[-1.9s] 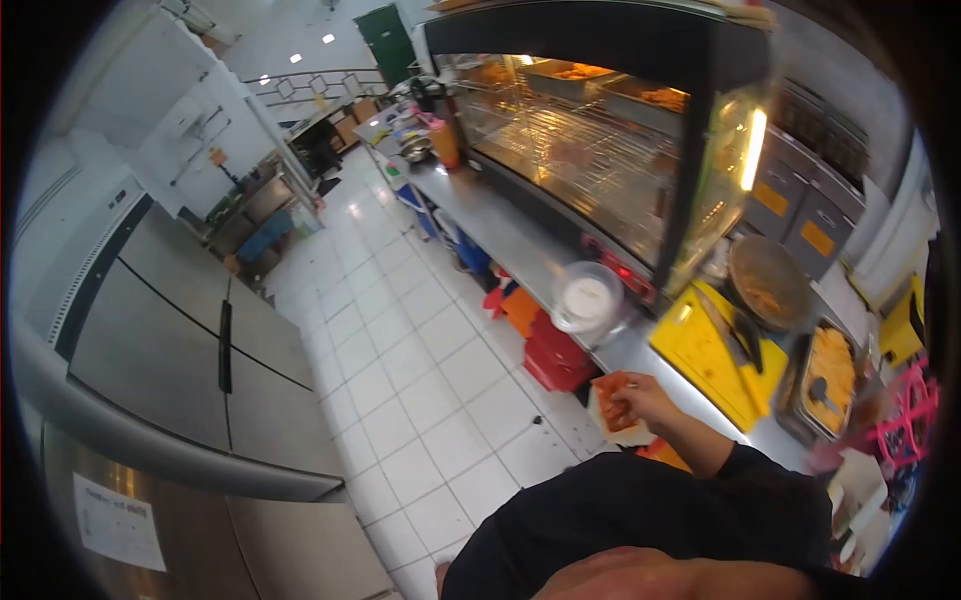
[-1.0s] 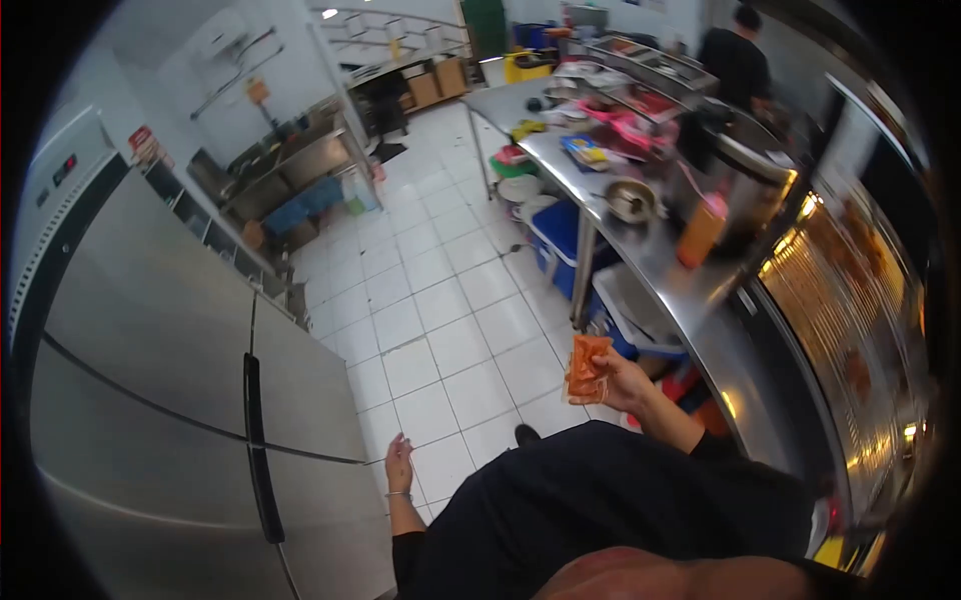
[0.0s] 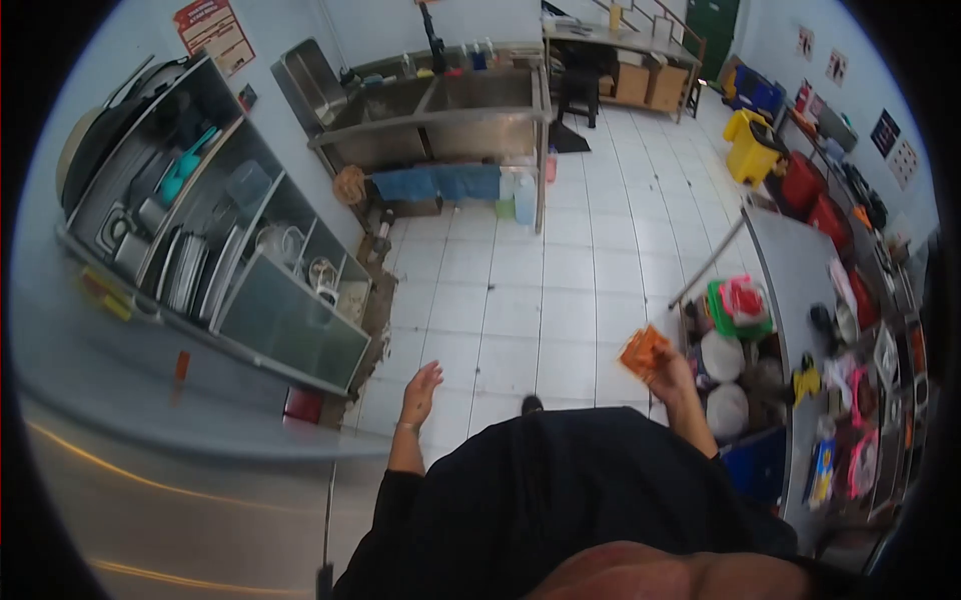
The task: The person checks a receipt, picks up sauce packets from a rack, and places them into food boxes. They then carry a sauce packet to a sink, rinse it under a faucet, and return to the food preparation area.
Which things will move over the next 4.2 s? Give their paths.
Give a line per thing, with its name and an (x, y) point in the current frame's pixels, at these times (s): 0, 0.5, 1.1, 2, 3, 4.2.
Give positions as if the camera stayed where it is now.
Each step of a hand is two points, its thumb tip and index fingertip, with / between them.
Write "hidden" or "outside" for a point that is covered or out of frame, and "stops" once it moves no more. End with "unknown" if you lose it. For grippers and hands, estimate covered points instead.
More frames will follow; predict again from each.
orange sauce packet: (644, 354) (501, 173) (484, 95) (465, 102) (449, 95) (448, 98)
left hand: (435, 373)/(438, 363) (406, 356)/(405, 366) (373, 134)/(373, 146) (372, 120)/(367, 135) stops
right hand: (657, 345)/(647, 335) (504, 170)/(494, 166) (486, 91)/(481, 88) (459, 96)/(459, 98) (451, 90)/(444, 91) (453, 93)/(447, 94)

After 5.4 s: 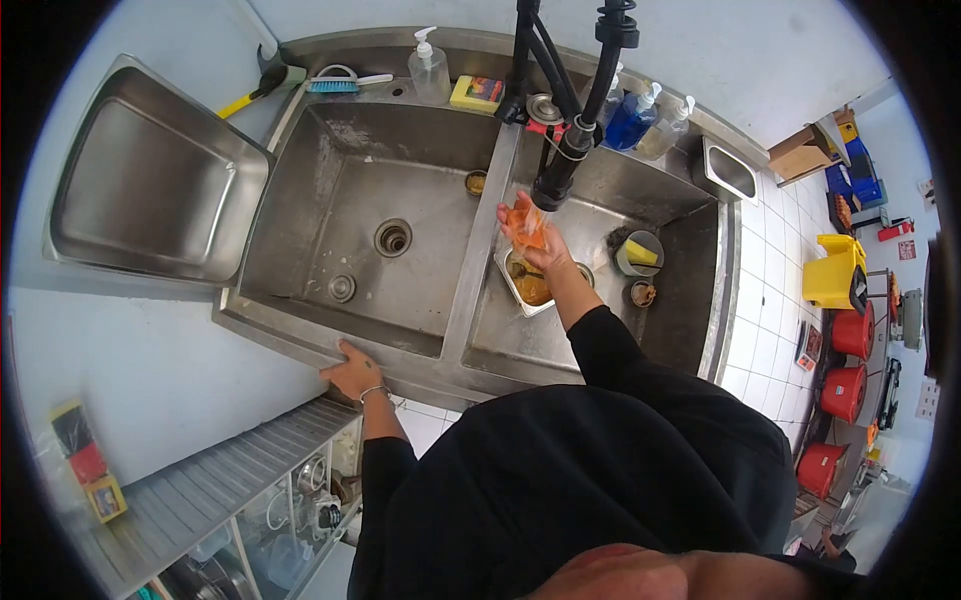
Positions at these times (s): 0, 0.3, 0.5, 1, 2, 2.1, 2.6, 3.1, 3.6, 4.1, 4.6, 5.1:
right hand: (535, 203)/(512, 194) (532, 209)/(518, 201) (524, 213)/(519, 209) (535, 206)/(520, 203) (537, 212)/(523, 207) (540, 210)/(525, 207) (535, 214)/(520, 212) stops

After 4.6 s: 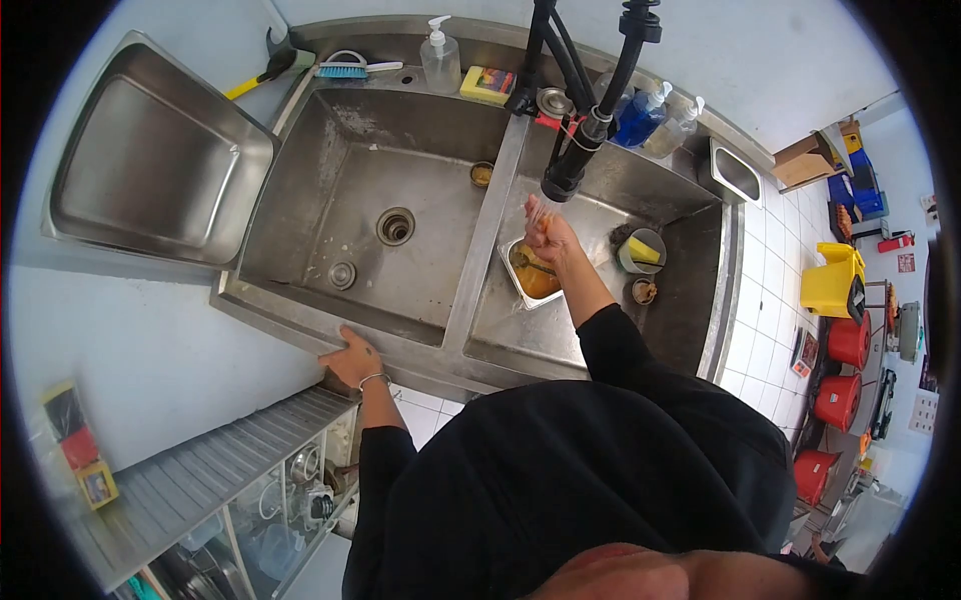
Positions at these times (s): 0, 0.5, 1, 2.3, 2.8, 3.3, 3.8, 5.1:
small square steel pan: (533, 273) (533, 273) (533, 273) (533, 273) (533, 273) (542, 272) (539, 275) (532, 252)
black long-handled spoon: (536, 265) (536, 265) (536, 265) (542, 268) (533, 267) hidden hidden (521, 253)
right hand: (537, 203)/(526, 203) (546, 204)/(527, 205) (527, 221)/(524, 219) (554, 275)/(561, 273) (548, 275)/(550, 275) (555, 288)/(555, 281) (556, 277)/(555, 274) (524, 265)/(527, 266)

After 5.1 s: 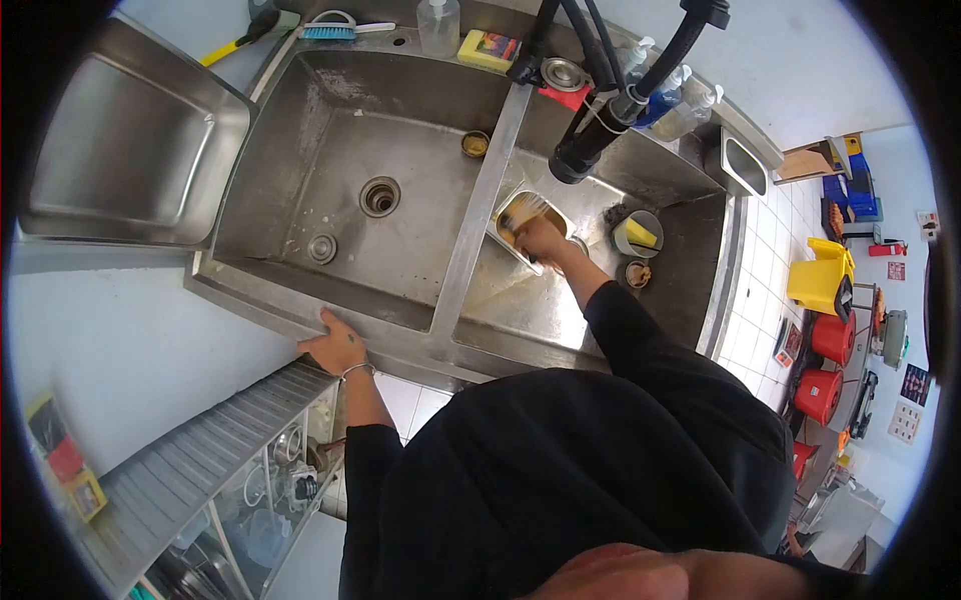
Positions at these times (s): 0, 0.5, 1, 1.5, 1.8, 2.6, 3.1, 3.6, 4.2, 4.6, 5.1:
small square steel pan: (527, 228) (532, 223) (532, 222) (533, 220) (534, 220) (533, 221) (535, 219) (536, 222) (539, 217) stops
black long-handled spoon: (515, 229) (540, 227) (523, 231) (521, 243) (526, 232) (559, 221) (557, 228) (554, 234) hidden hidden hidden
right hand: (518, 241)/(521, 242) (557, 243)/(541, 229) (557, 250)/(534, 235) (555, 257)/(531, 245) (550, 258)/(535, 238) (560, 236)/(549, 214) (547, 236)/(540, 217) (555, 245)/(553, 237) (553, 235)/(551, 228) (552, 226)/(556, 225) (562, 223)/(567, 221)

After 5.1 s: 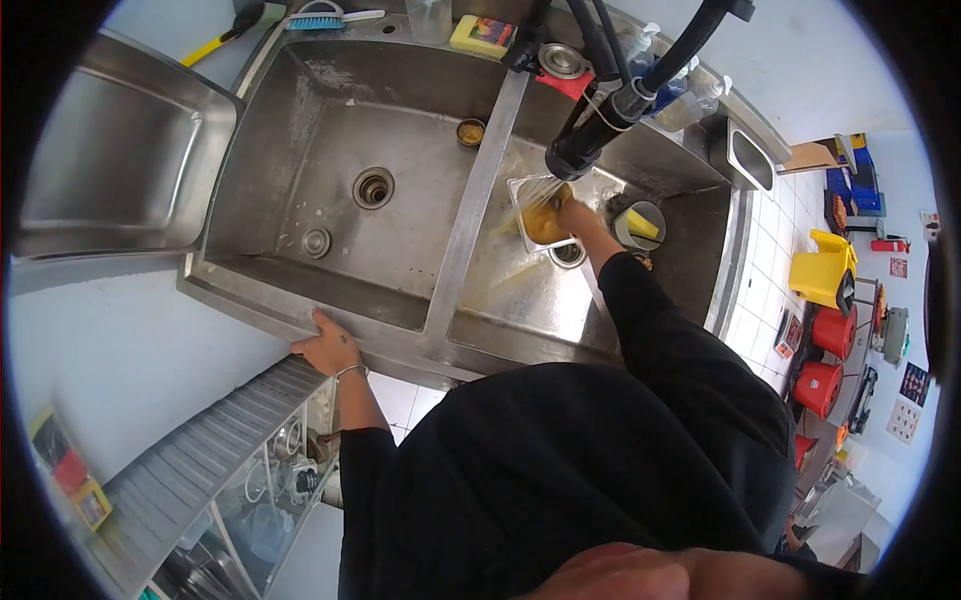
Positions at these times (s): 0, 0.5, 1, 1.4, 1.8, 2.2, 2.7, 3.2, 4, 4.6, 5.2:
orange sauce packet: hidden hidden hidden hidden (599, 289) (604, 280) hidden hidden hidden hidden (541, 197)
small square steel pan: (544, 211) (550, 215) (550, 215) (550, 215) (550, 215) (550, 215) (547, 211) (558, 216) (574, 220) (537, 224) (560, 235)
black long-handled spoon: hidden (556, 225) (561, 217) (563, 216) (564, 227) (572, 219) (560, 243) (566, 240) (601, 198) (586, 235) (557, 232)
right hand: (561, 213)/(567, 211) (569, 234)/(555, 230) (579, 238)/(568, 216) (584, 249)/(577, 222) (586, 248)/(565, 233) (591, 243)/(573, 224) (573, 238)/(583, 237) (586, 225)/(585, 234) (583, 224)/(590, 236) (571, 241)/(574, 264) (559, 171)/(537, 173)

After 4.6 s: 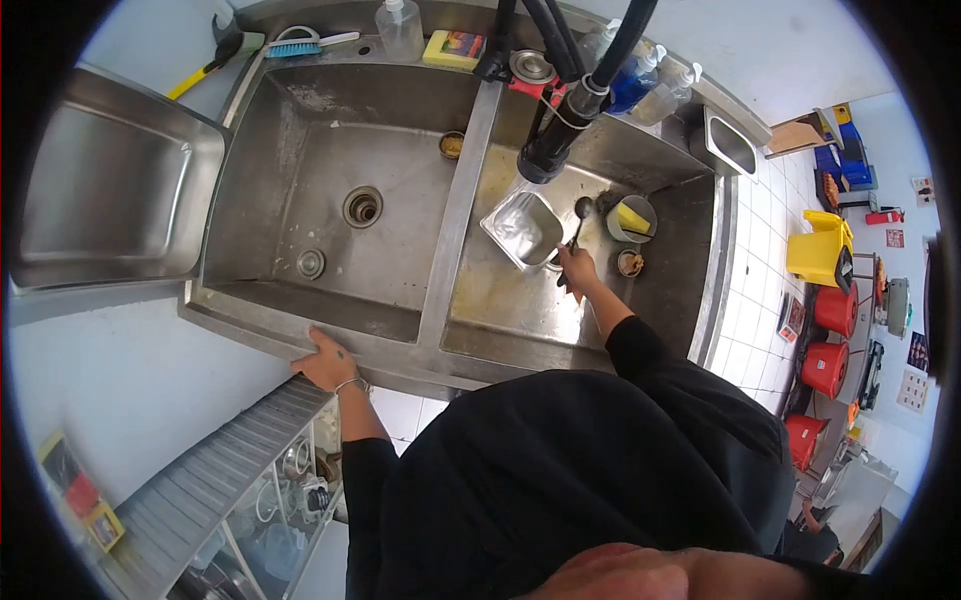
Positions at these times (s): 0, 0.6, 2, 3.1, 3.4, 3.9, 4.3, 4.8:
orange sauce packet: hidden (522, 203) hidden (506, 198) (528, 190) (498, 180) (511, 177) (500, 181)
small square steel pan: (524, 229) (548, 239) stops
black long-handled spoon: (575, 237) (547, 237) stops
left hand: (313, 326)/(305, 359) (311, 327)/(306, 359) (381, 220)/(342, 210) (531, 180)/(537, 183) (539, 170)/(551, 174) (518, 152)/(526, 152) (520, 161)/(542, 171) (506, 140)/(527, 148)
right hand: (558, 244)/(563, 266) (537, 176)/(517, 180) (521, 175)/(515, 183) (531, 260)/(575, 234) (560, 339)/(583, 311) (568, 363)/(592, 341) (576, 375)/(601, 357) (578, 373)/(597, 362)

